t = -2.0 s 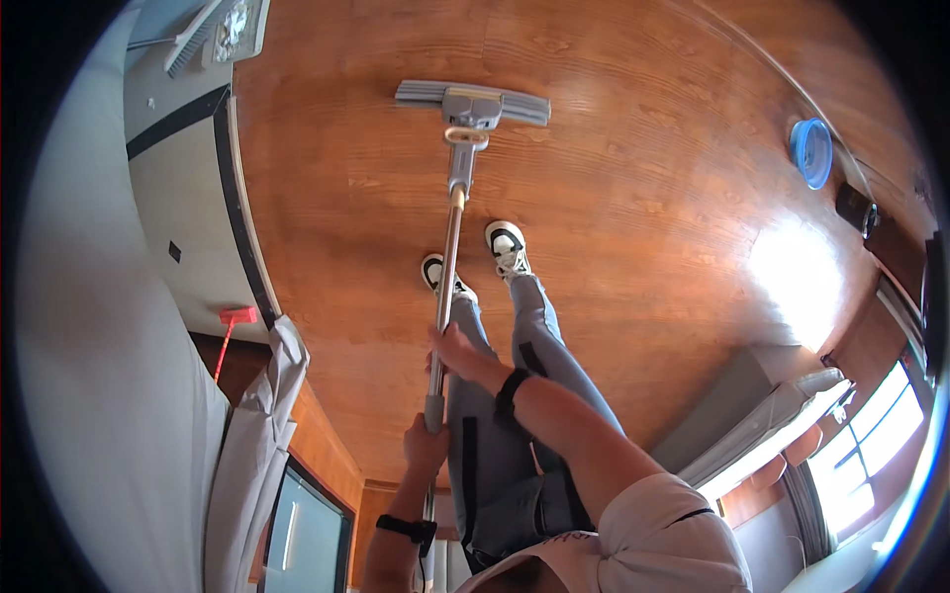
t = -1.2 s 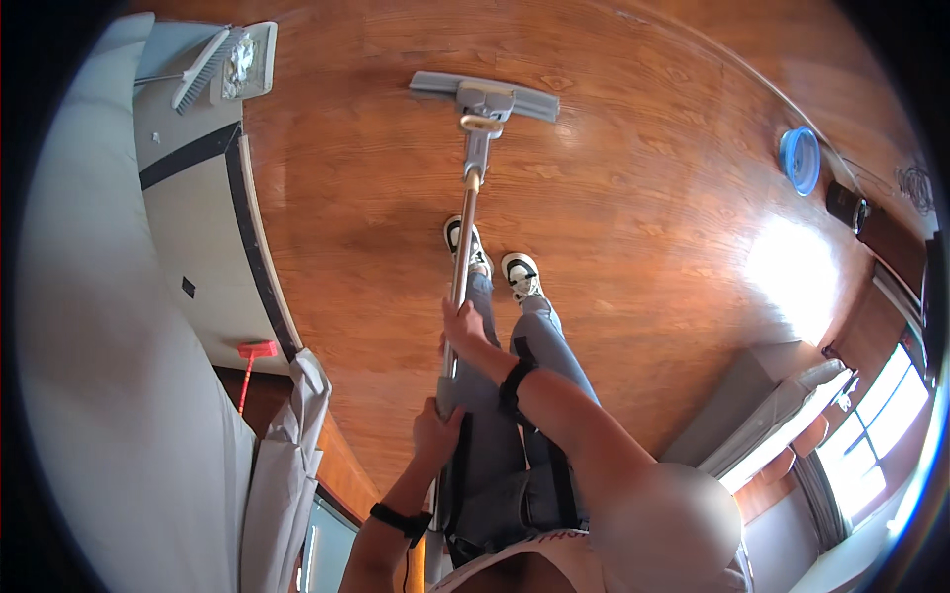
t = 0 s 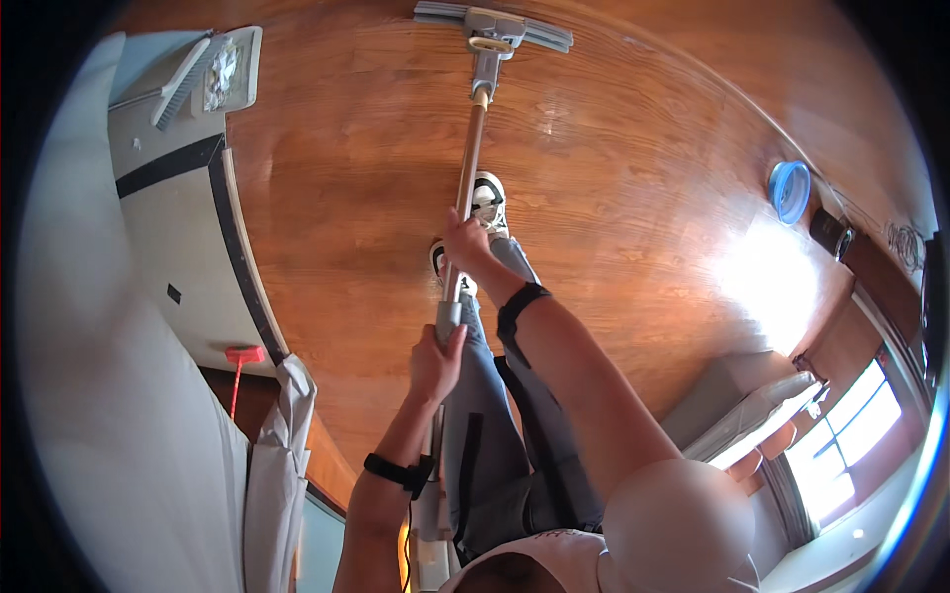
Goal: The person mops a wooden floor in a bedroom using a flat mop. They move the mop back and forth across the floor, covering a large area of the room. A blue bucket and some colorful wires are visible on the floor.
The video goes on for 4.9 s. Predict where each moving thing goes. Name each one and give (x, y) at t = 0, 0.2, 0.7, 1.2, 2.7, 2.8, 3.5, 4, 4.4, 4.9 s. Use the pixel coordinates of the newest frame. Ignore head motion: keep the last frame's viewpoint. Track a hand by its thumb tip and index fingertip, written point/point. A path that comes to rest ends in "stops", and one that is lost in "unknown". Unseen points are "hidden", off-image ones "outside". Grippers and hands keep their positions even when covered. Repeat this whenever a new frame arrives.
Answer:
gray flat mop with metal handle: (469, 178) (455, 221) (478, 163) (453, 198) (356, 213) (368, 260) (325, 242) (278, 184) (344, 236) (371, 278)
left hand: (461, 330)/(442, 340) (448, 384)/(432, 394) (477, 317)/(459, 328) (461, 364)/(447, 374) (369, 369)/(369, 383) (391, 412)/(388, 423) (342, 386)/(347, 398) (284, 308)/(289, 329) (374, 392)/(376, 407) (440, 384)/(452, 394)
right hand: (445, 209)/(456, 235) (434, 266)/(446, 284) (450, 219)/(467, 216) (436, 248)/(450, 262) (364, 294)/(362, 269) (360, 316)/(383, 316) (318, 295)/(343, 291) (289, 234)/(294, 217) (339, 300)/(364, 295) (424, 327)/(416, 318)

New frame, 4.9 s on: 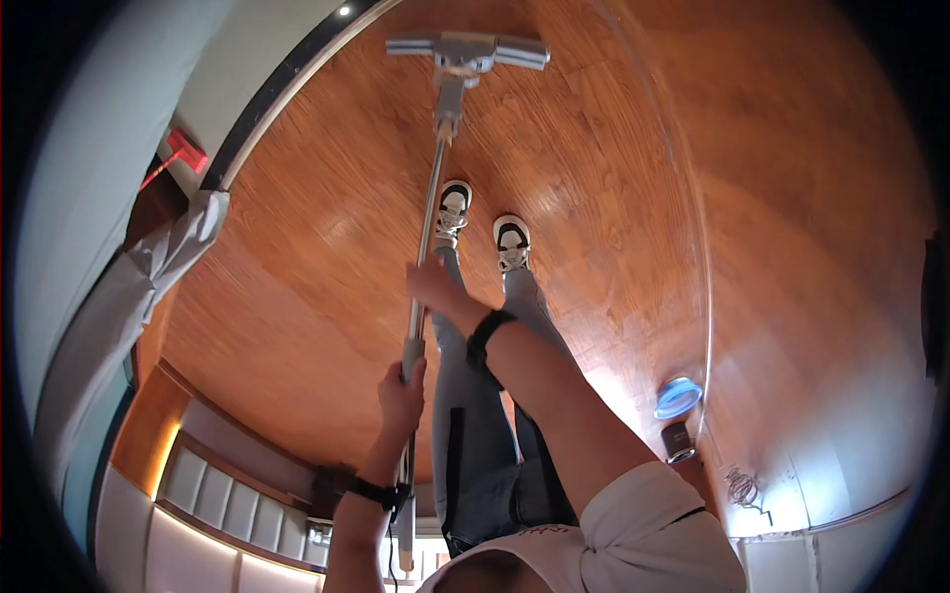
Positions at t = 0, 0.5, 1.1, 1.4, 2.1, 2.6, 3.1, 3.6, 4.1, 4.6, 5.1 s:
gray flat mop with metal handle: (427, 222) (443, 266) (433, 222) (493, 229) (491, 213) (483, 152) (511, 159) (539, 189) (604, 226) (609, 311) (533, 384)
left hand: (423, 361)/(417, 374) (460, 404)/(455, 415) (459, 367)/(451, 379) (545, 363)/(537, 373) (577, 326)/(566, 338) (589, 250)/(585, 271) (615, 277)/(598, 292) (642, 307)/(619, 313) (675, 351)/(655, 351) (625, 432)/(613, 426) (523, 439)/(516, 434)
right hand: (422, 296)/(422, 284) (432, 315)/(452, 308) (423, 272)/(447, 270) (494, 277)/(504, 264) (497, 233)/(525, 221) (493, 171)/(512, 177) (525, 192)/(543, 191) (555, 224)/(566, 223) (612, 261)/(618, 259) (601, 349)/(607, 345) (525, 349)/(524, 361)

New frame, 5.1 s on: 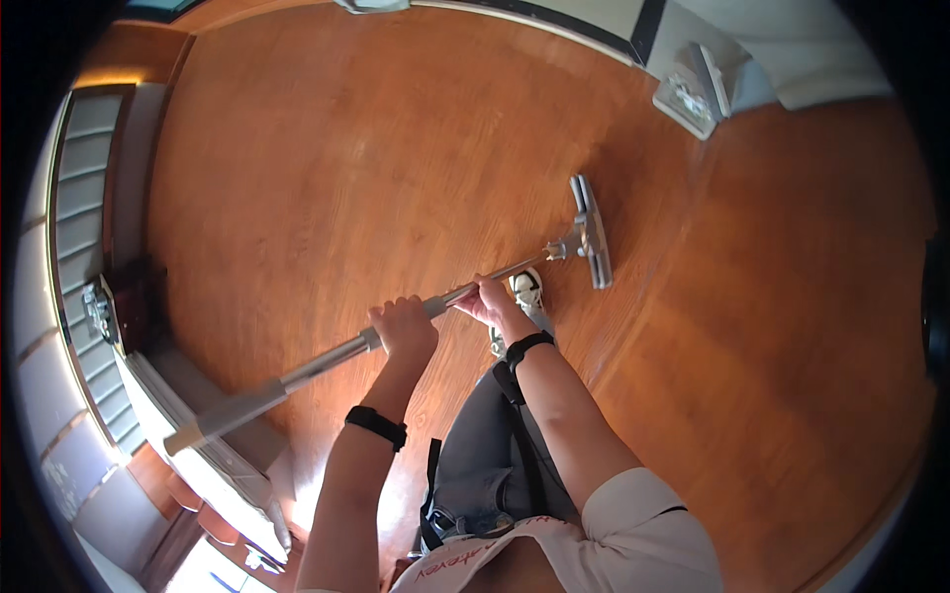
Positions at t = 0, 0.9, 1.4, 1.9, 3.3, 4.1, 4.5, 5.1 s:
gray flat mop with metal handle: (460, 292) (487, 92) outside hidden outside outside hidden hidden
left hand: (417, 321)/(413, 313) (287, 283)/(292, 282) (391, 356)/(411, 366) (356, 231)/(383, 236) (271, 154)/(283, 160) (299, 141)/(304, 146) (248, 115)/(263, 122) (240, 110)/(256, 115)
right hand: (471, 272)/(459, 280) (473, 122)/(478, 130) (425, 34)/(430, 45) (298, 6)/(307, 9) outside outside outside (269, 13)/(280, 16)

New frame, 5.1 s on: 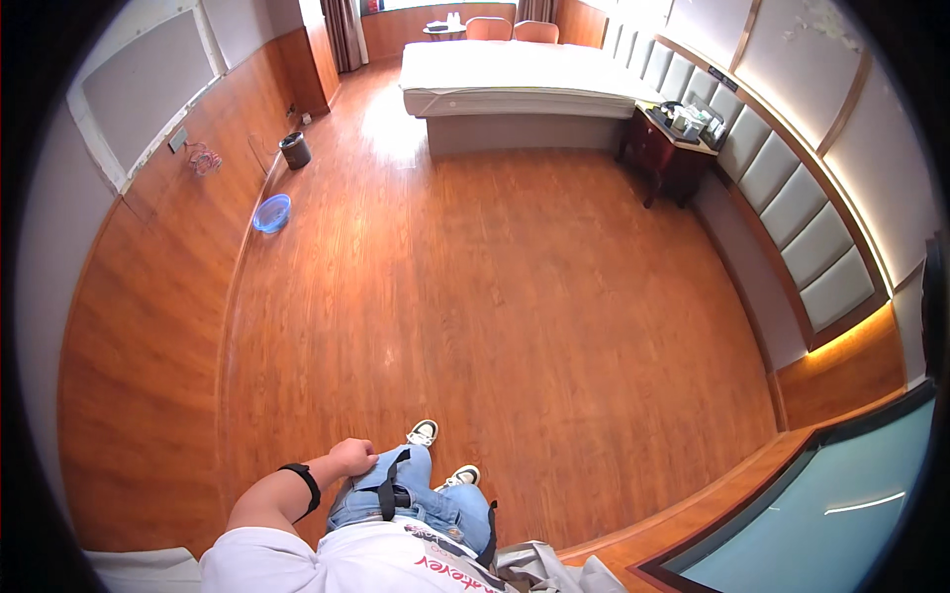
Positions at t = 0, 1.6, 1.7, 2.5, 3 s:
left hand: (377, 459)/(370, 457) (380, 255)/(378, 263) (377, 249)/(375, 257) (263, 281)/(263, 285) (252, 233)/(251, 235)
right hand: (567, 544)/(558, 542) (589, 272)/(588, 276) (583, 259)/(583, 262) (407, 176)/(407, 178) (364, 165)/(374, 169)

